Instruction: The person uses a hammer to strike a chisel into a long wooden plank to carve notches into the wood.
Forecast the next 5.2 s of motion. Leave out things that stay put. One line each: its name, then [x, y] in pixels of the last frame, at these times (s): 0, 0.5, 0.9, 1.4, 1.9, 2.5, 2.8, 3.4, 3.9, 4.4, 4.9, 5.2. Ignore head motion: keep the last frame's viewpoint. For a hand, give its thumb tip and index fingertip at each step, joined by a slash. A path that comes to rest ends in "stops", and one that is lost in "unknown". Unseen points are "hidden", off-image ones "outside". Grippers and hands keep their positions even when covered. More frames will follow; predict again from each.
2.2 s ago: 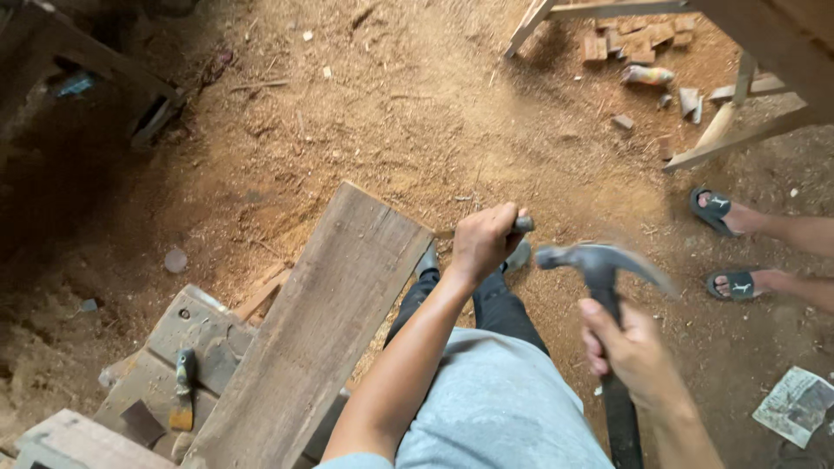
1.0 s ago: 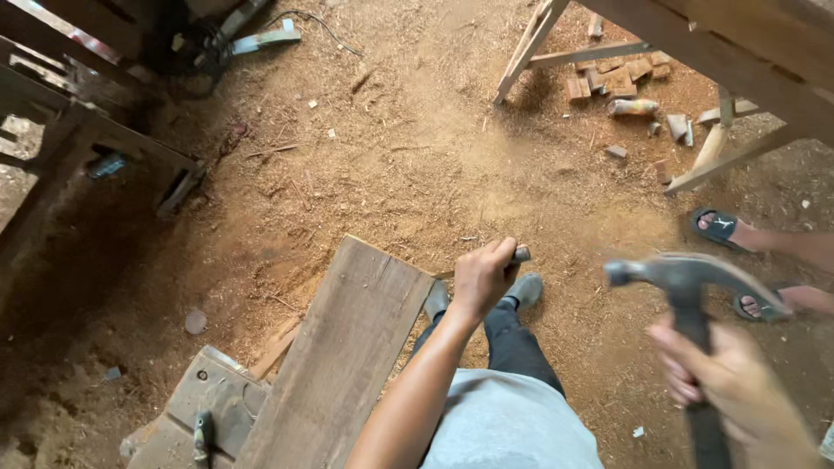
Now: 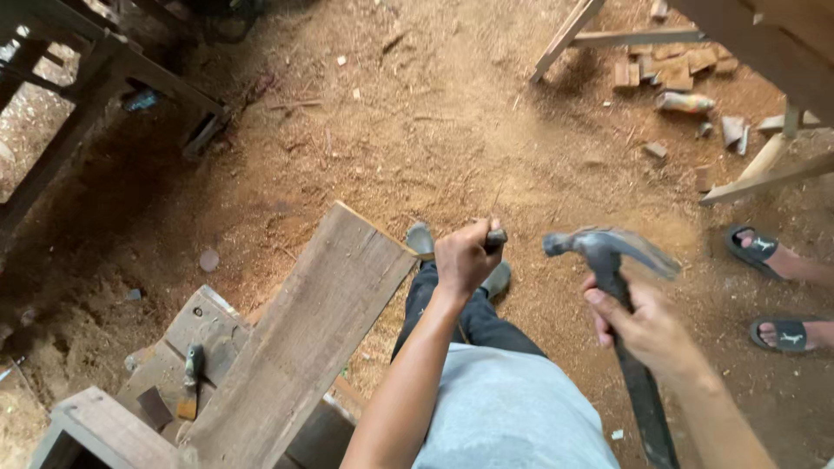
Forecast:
black-handled claw hammer: [615, 292] [619, 276] [632, 278] [617, 284] [563, 280] [597, 287] [598, 288] [651, 285] [592, 276] [552, 282] [551, 287] [635, 274]
dark-handled wood chisel: [464, 248] [467, 245] [466, 248] [466, 250] [460, 250] [461, 249] [459, 248] [457, 251] [455, 249] [451, 248] [445, 252] [452, 254]
left hand: [503, 225]/[487, 240] [503, 225]/[490, 239] [502, 230]/[492, 239] [499, 228]/[482, 245] [505, 232]/[485, 244] [496, 225]/[478, 244] [494, 226]/[476, 246] [494, 226]/[476, 245] [489, 225]/[472, 245] [492, 231]/[475, 244] [486, 228]/[472, 246] [487, 229]/[475, 240]
right hand: [593, 294]/[589, 298] [580, 268]/[578, 285] [615, 280]/[612, 300] [588, 279]/[584, 300] [548, 274]/[553, 296] [563, 279]/[560, 299] [570, 279]/[567, 299] [628, 290]/[620, 309] [562, 274]/[567, 299] [535, 284]/[545, 311] [538, 284]/[552, 311] [614, 268]/[611, 292]

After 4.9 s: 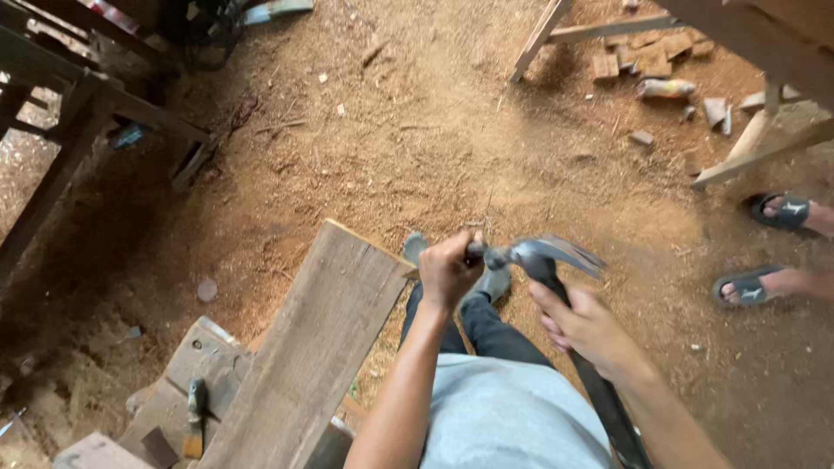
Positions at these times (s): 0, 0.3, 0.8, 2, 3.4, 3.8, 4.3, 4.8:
black-handled claw hammer: [555, 292] [639, 276] [677, 282] [624, 280] [572, 321] [538, 329] [525, 350] [503, 335]
dark-handled wood chisel: [447, 262] [454, 263] [452, 260] [442, 258] [436, 277] [427, 289] [415, 294] [407, 290]
left hand: [486, 236]/[473, 255] [488, 236]/[476, 248] [489, 242]/[475, 248] [477, 238]/[464, 255] [474, 258]/[461, 271] [468, 268]/[453, 280] [453, 268]/[440, 288] [445, 272]/[434, 287]
right hand: [542, 290]/[557, 316] [617, 271]/[616, 295] [643, 281]/[634, 302] [577, 278]/[576, 300] [539, 312]/[542, 338] [521, 330]/[522, 353] [514, 344]/[514, 367] [493, 332]/[499, 359]

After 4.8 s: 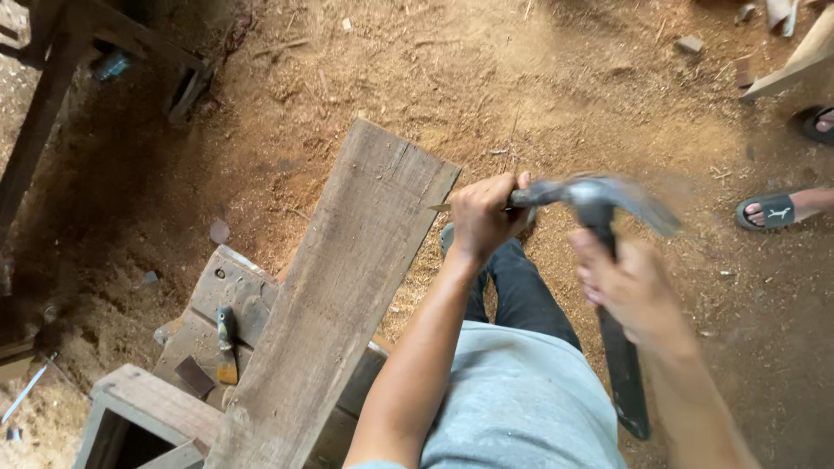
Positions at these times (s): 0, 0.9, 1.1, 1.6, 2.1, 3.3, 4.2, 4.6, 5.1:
black-handled claw hammer: [601, 241] [655, 228] [596, 232] [666, 215] [628, 208] [649, 218] [643, 229] [635, 232] [582, 256]
dark-handled wood chisel: [480, 203] [471, 203] [470, 202] [472, 202] [472, 205] [469, 209] [466, 212] [456, 218] [455, 223]
left hand: [526, 180]/[510, 198] [512, 177]/[496, 196] [512, 181]/[502, 188] [508, 174]/[500, 179] [505, 172]/[496, 184] [511, 182]/[500, 191] [510, 187]/[499, 200] [501, 195]/[485, 208] [502, 203]/[488, 213]
right hand: [590, 238]/[594, 269] [605, 229]/[608, 258] [584, 238]/[593, 261] [623, 212]/[629, 237] [600, 210]/[613, 233] [632, 226]/[640, 254] [605, 226]/[612, 254] [605, 235]/[608, 261] [570, 263]/[583, 281]

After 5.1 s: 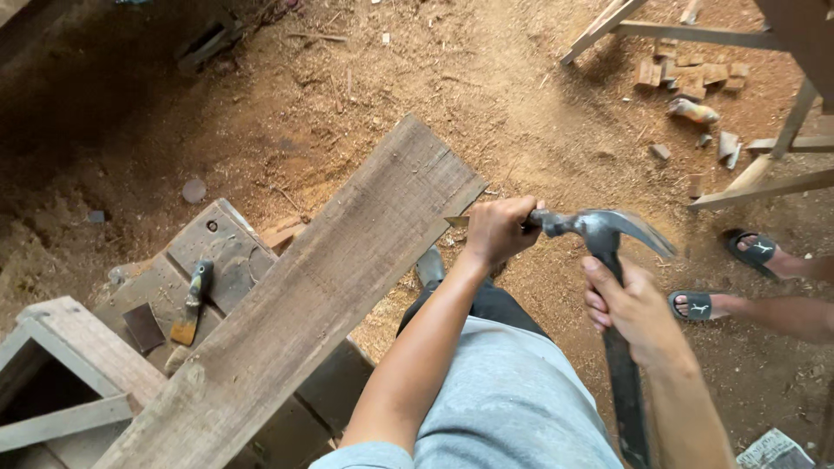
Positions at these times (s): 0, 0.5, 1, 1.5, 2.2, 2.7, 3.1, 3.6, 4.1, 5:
black-handled claw hammer: [609, 268] [661, 276] [671, 258] [667, 275] [615, 259] [649, 281] [640, 251] [625, 250] [663, 238] [673, 261]
dark-handled wood chisel: [495, 219] [499, 220] [507, 214] [505, 214] [509, 214] [513, 212] [523, 198] [517, 199] [520, 201] [512, 208]
left hand: [544, 211]/[529, 217] [544, 209]/[527, 219] [552, 199]/[536, 209] [544, 195]/[534, 202] [557, 196]/[542, 207] [553, 201]/[543, 203] [572, 185]/[553, 197] [566, 182]/[549, 198] [558, 188]/[544, 196] [557, 200]/[545, 203]
right hand: [597, 272]/[604, 291] [630, 273]/[628, 298] [637, 251]/[636, 280] [645, 271]/[644, 296] [605, 260]/[606, 279] [621, 276]/[622, 298] [623, 257]/[620, 276] [616, 249]/[622, 276] [631, 233]/[629, 256] [655, 254]/[654, 279]

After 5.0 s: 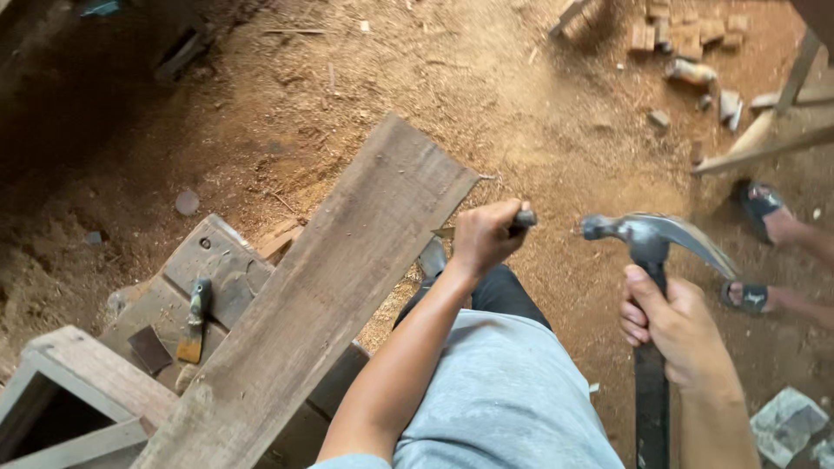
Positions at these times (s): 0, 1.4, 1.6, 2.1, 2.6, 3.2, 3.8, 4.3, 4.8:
black-handled claw hammer: [650, 276] [594, 280] [530, 281] [521, 288] [545, 286] [548, 291] [525, 287] [547, 283] [514, 278]
dark-handled wood chisel: [485, 225] [450, 256] [429, 250] [417, 263] [415, 263] [412, 264] [413, 268] [421, 260] [414, 260]
left hand: [530, 214]/[518, 218] [487, 233]/[479, 234] [474, 235]/[462, 233] [452, 249]/[446, 243] [450, 245]/[442, 247] [443, 246]/[437, 243] [442, 245]/[437, 244] [449, 238]/[446, 237] [448, 234]/[441, 233]
right hand: [632, 270]/[632, 294] [570, 277]/[575, 302] [524, 290]/[525, 303] [516, 292]/[524, 311] [523, 283]/[527, 304] [522, 293]/[527, 308] [509, 293]/[516, 305] [521, 283]/[533, 298] [511, 284]/[520, 301]

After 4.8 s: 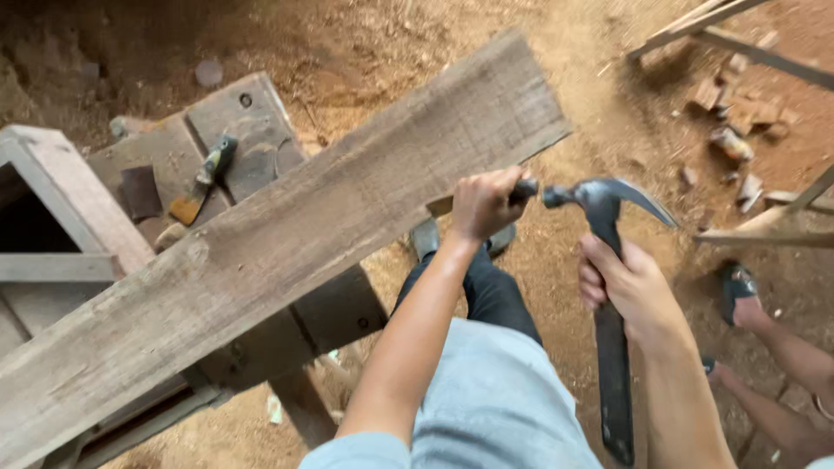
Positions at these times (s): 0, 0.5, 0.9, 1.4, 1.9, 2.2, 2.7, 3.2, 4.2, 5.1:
black-handled claw hammer: [605, 241] [626, 248] [636, 252] [610, 257] [617, 257] [602, 256] [591, 277] [672, 259] [680, 251] [660, 234]
dark-handled wood chisel: [483, 198] [484, 203] [474, 208] [462, 211] [462, 210] [456, 210] [460, 209] [517, 191] [533, 199] [549, 185]
left hand: [533, 186]/[527, 182] [522, 193]/[524, 189] [519, 196]/[514, 196] [506, 196]/[503, 197] [505, 197]/[497, 197] [497, 205]/[493, 199] [503, 198]/[496, 198] [565, 190]/[554, 189] [580, 190]/[566, 193] [600, 175]/[586, 182]
right hand: [599, 245]/[598, 267] [592, 245]/[595, 267] [604, 249]/[604, 272] [591, 261]/[592, 280] [585, 251]/[585, 274] [576, 256]/[575, 275] [573, 287]/[575, 301] [653, 259]/[647, 283] [657, 250]/[647, 272] [657, 241]/[654, 262]

